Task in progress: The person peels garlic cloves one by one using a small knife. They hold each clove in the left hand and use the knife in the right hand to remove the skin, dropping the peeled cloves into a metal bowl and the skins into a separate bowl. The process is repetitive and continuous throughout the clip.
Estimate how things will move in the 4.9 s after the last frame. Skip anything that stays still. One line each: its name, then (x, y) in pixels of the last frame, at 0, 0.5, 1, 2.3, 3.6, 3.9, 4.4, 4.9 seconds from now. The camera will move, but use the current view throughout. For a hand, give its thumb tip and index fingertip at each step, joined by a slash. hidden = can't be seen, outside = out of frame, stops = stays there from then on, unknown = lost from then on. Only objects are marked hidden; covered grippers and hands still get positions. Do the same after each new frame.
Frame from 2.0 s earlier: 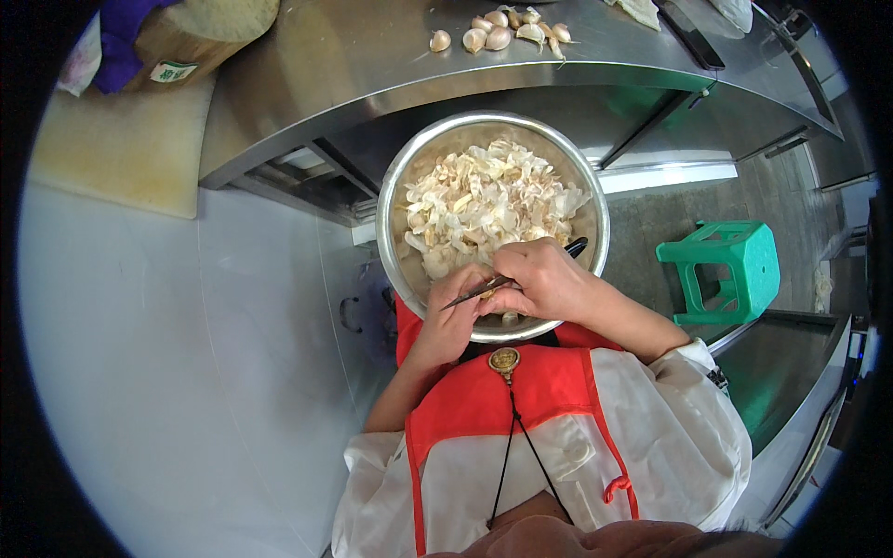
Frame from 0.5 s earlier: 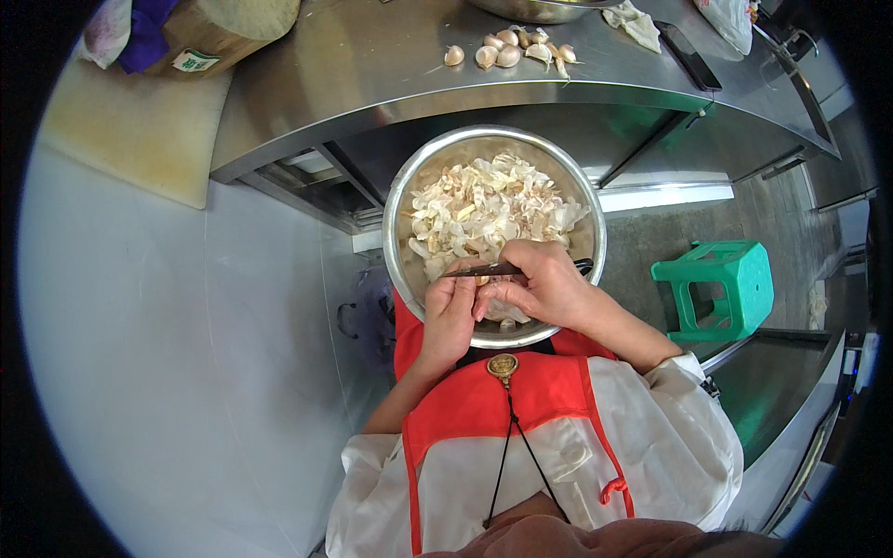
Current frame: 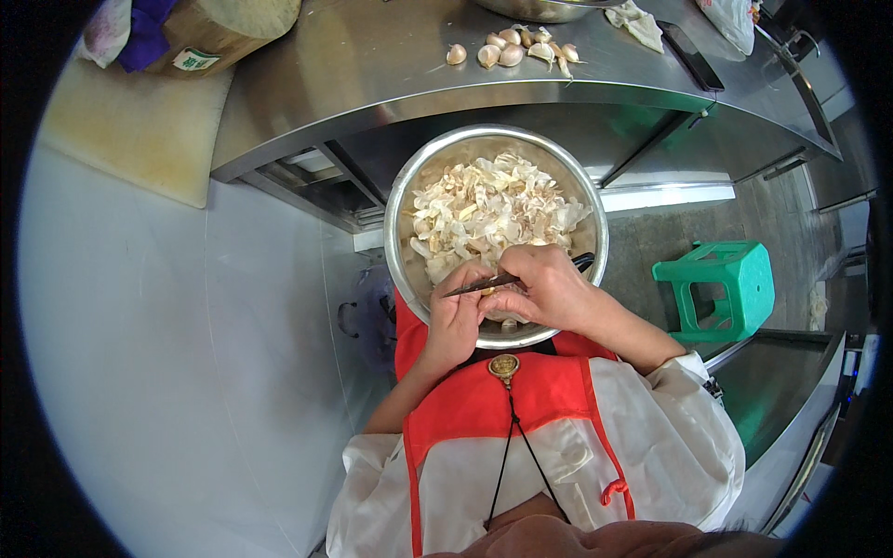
small black-handled knife: (511, 278) (510, 278) (510, 283) (512, 266) (515, 278) (502, 309) (519, 255) (514, 267)
garlic clove: (487, 290) (490, 293) (491, 295) (486, 278) (484, 269) (459, 255) (465, 265) (473, 278)
peeled garlic clove: hidden hidden hidden hidden (472, 308) (456, 294) (454, 297) hidden
left hand: (479, 276)/(493, 285) (485, 282)/(501, 291) (485, 288)/(497, 291) (473, 270)/(490, 261) (482, 284)/(490, 259) (443, 253)/(469, 244) (449, 260)/(474, 253) (462, 267)/(483, 263)
right hand: (490, 309)/(516, 280) (492, 313)/(515, 283) (494, 309)/(521, 284) (490, 287)/(515, 272) (494, 294)/(500, 291) (486, 316)/(493, 306) (502, 268)/(516, 262) (495, 280)/(505, 276)

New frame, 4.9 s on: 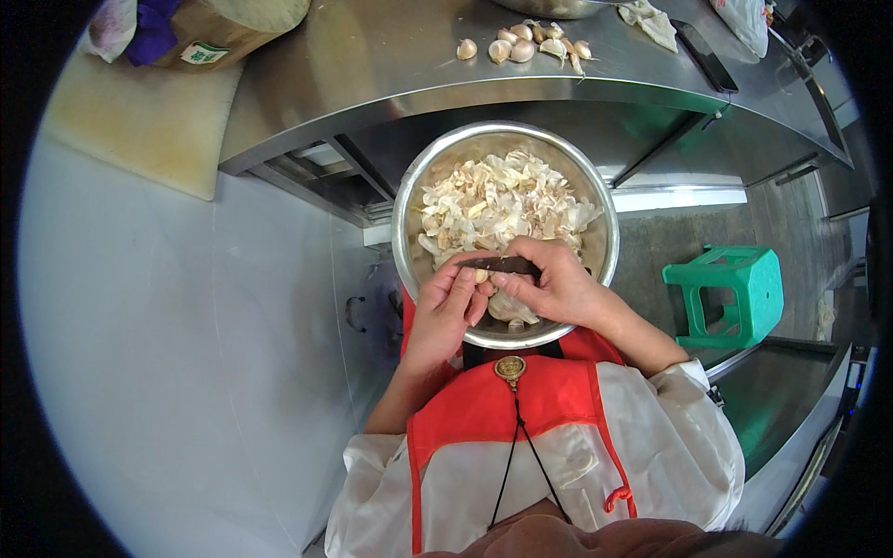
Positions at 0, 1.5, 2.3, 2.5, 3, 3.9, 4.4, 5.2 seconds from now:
small black-handled knife: (522, 266) (516, 276) (515, 292) (514, 296) (523, 267) (517, 273) (517, 277) (523, 270)
garlic clove: (480, 276) (482, 291) (477, 273) (460, 265) (470, 275) (488, 288) (490, 288) (468, 270)
left hand: (469, 265)/(491, 262) (472, 286)/(485, 283) (469, 274)/(484, 270) (447, 265)/(464, 254) (462, 274)/(478, 257) (479, 285)/(492, 278) (482, 284)/(494, 280) (455, 269)/(475, 254)
right hand: (502, 279)/(512, 276) (492, 302)/(517, 283) (492, 312)/(516, 298) (495, 310)/(515, 300) (502, 283)/(525, 277) (494, 302)/(520, 285) (494, 301)/(519, 287) (509, 287)/(520, 283)

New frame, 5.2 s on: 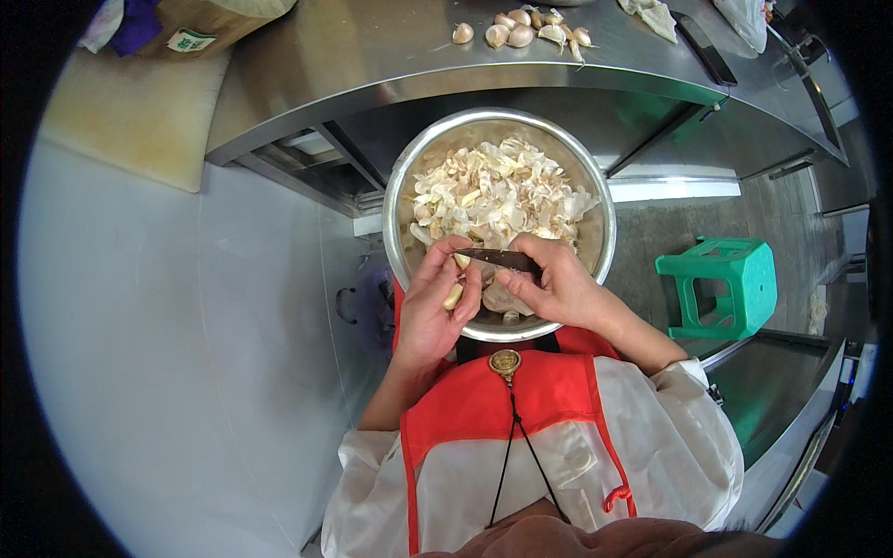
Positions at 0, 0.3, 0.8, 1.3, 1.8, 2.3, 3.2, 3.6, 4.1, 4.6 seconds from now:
small black-handled knife: (519, 261) (520, 258) (511, 266) (511, 268) (508, 275) (510, 278) (512, 275) (522, 256) (513, 260) (509, 266)
garlic clove: (462, 261) (463, 262) (476, 274) (475, 281) (477, 288) (481, 289) (476, 260) (451, 253) (472, 269) (482, 277)
peeled garlic clove: (453, 296) (455, 299) (460, 301) (466, 304) (470, 306) (472, 303) (476, 298) (455, 290) (464, 298) hidden
left hand: (449, 260)/(469, 244) (448, 261)/(473, 251) (464, 268)/(487, 257) (461, 271)/(473, 269) (471, 278)/(476, 272) (478, 275)/(480, 272) (462, 259)/(475, 249) (439, 254)/(459, 237) (454, 262)/(477, 271) (470, 269)/(491, 260)
right hand: (504, 278)/(515, 274) (502, 273)/(514, 270) (489, 283)/(503, 277) (487, 296)/(509, 281) (486, 303)/(512, 280) (488, 301)/(517, 277) (490, 294)/(516, 286) (505, 270)/(523, 265) (491, 283)/(513, 271) (485, 291)/(513, 273)

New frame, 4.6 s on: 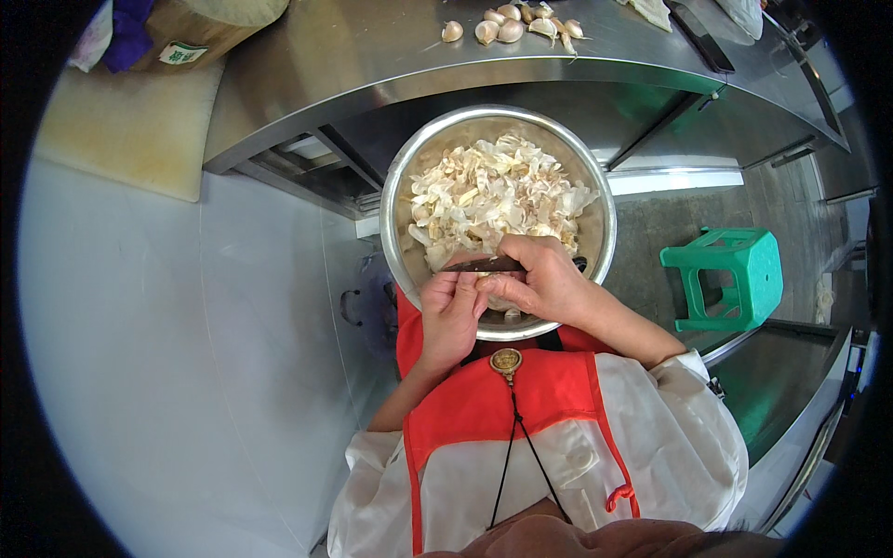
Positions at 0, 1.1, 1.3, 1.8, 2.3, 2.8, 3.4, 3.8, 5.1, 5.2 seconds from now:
garlic clove: (481, 276) (479, 265) (478, 263) (476, 261) (477, 259) (480, 263) (471, 263) (473, 263) (488, 273) (487, 267)
left hand: (469, 268)/(490, 258) (483, 270)/(495, 256) (472, 266)/(481, 249) (463, 259)/(479, 253) (468, 264)/(479, 249) (470, 265)/(486, 261) (466, 271)/(471, 245) (462, 265)/(476, 246) (480, 275)/(491, 259) (478, 275)/(490, 258)
right hand: (484, 290)/(512, 271) (491, 285)/(515, 271) (487, 292)/(510, 278) (497, 271)/(514, 262) (493, 286)/(517, 280) (494, 274)/(520, 266) (490, 292)/(512, 290) (497, 281)/(522, 277) (493, 296)/(521, 273) (492, 292)/(520, 274)

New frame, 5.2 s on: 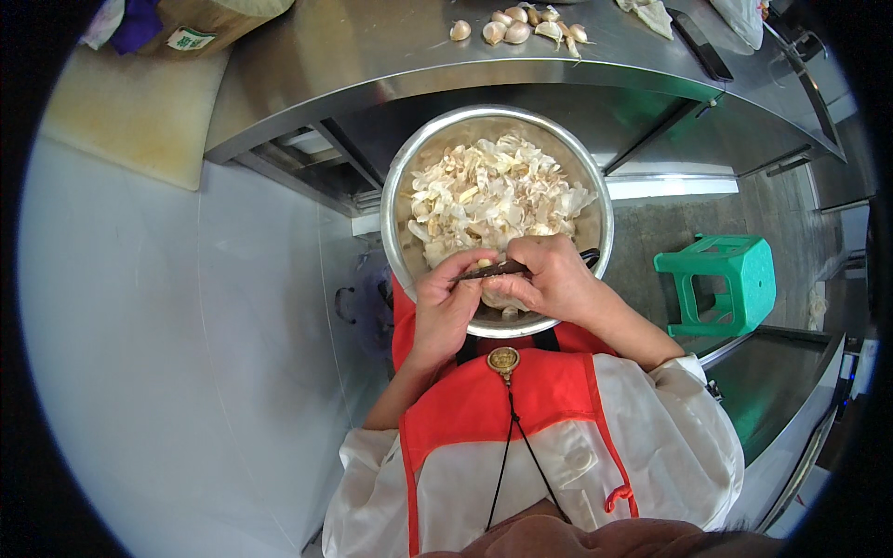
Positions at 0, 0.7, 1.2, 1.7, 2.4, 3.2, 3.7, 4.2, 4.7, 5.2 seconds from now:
small black-handled knife: (515, 266) (517, 263) (521, 257) (536, 234) (533, 237) (518, 234) (508, 259) stops
garlic clove: (486, 264) (480, 259) (481, 258) (462, 253) (469, 259) (463, 260) (472, 265) (476, 272) stops
left hand: (477, 271)/(489, 255) (472, 264)/(474, 246) (479, 263)/(478, 250) (448, 257)/(469, 243) (457, 260)/(474, 241) (452, 258)/(462, 251) (460, 262)/(474, 263) (455, 263)/(477, 269) (458, 266)/(478, 272) (462, 267)/(476, 268)
right hand: (491, 289)/(519, 271) (492, 272)/(514, 287) (498, 262)/(511, 279) (519, 238)/(528, 249) (515, 245)/(524, 249) (515, 238)/(515, 246) (490, 271)/(500, 270) (485, 285)/(503, 273) (484, 289)/(510, 275) (485, 290)/(515, 275)

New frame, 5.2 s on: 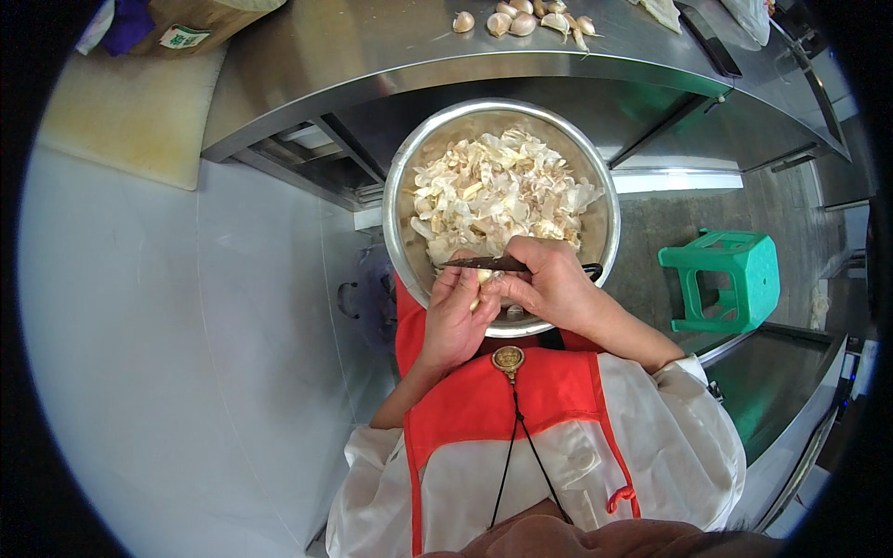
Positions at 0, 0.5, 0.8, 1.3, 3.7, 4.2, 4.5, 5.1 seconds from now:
small black-handled knife: (512, 264) (513, 277) (521, 266) (525, 255) (512, 287) (529, 250) (535, 247) (548, 236)
garlic clove: (484, 275) (484, 267) (468, 262) (468, 261) (469, 265) (464, 253) (469, 265) (482, 264)
peeled garlic clove: (474, 303) (474, 298) (463, 293) (457, 293) hidden (460, 288) (456, 283) (448, 273)
left hand: (467, 265)/(481, 267) (467, 259)/(484, 263) (452, 256)/(474, 254) (451, 258)/(472, 248) (438, 251)/(478, 270) (440, 250)/(469, 236) (475, 267)/(475, 233) (499, 277)/(478, 217)
right hand: (490, 289)/(520, 273) (491, 292)/(516, 284) (503, 283)/(520, 278) (506, 266)/(521, 266) (490, 297)/(511, 295) (513, 266)/(519, 265) (519, 262)/(525, 259) (532, 250)/(535, 250)

